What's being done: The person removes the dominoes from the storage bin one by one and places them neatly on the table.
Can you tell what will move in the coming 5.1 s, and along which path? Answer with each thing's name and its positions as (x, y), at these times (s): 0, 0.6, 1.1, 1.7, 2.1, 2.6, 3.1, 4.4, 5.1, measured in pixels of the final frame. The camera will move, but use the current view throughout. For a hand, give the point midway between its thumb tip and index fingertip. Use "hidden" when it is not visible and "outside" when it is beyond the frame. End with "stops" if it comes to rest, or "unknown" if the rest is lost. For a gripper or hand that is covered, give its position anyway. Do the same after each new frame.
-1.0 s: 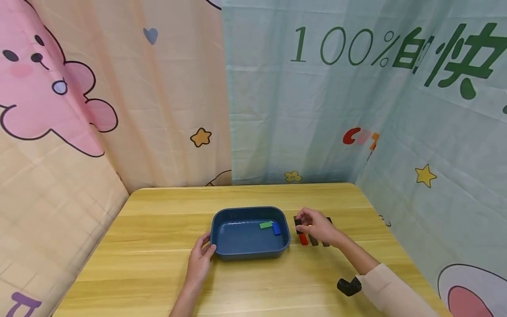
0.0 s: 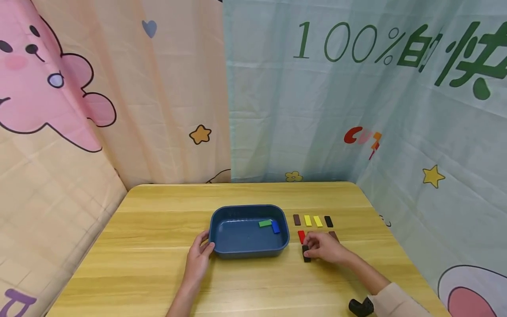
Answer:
right hand: (303, 252) (304, 252) (303, 248) (297, 232) (289, 225) (275, 220) (261, 221) (253, 219) (260, 218)

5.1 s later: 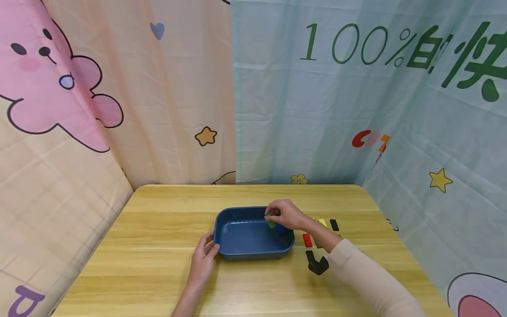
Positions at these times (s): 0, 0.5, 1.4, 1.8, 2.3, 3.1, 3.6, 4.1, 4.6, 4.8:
green domino: (270, 222) (279, 221) (300, 229) (308, 240) (321, 251) (324, 259) stops
right hand: (264, 220) (273, 220) (294, 226) (304, 236) (317, 247) (320, 257) (320, 255) (311, 238) (294, 222) (287, 217)

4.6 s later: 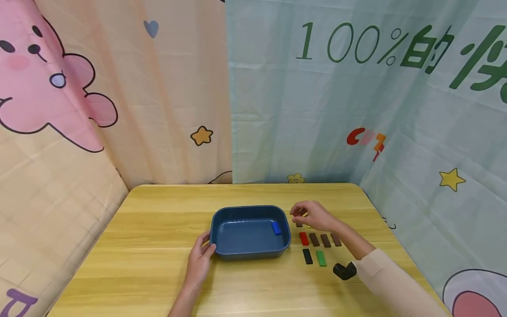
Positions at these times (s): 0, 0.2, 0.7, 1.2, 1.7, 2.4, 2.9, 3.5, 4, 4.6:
blue domino: (276, 228) (276, 228) (276, 228) hidden hidden hidden hidden (269, 226) (271, 217) (285, 216)
right hand: (291, 220) (284, 216) (272, 217) (265, 223) (264, 229) (274, 234) (272, 231) (266, 226) (268, 218) (280, 211)

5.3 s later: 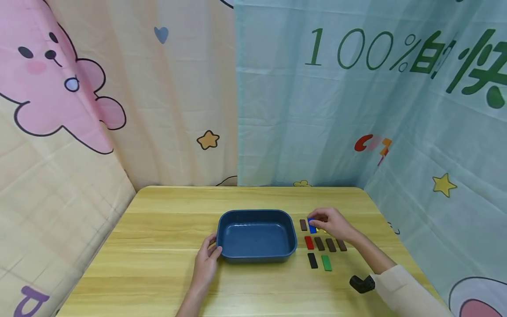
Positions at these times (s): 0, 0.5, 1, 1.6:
blue domino: (312, 226) (321, 232) (333, 246) (341, 261)
right hand: (307, 222) (317, 227) (330, 242) (336, 258)

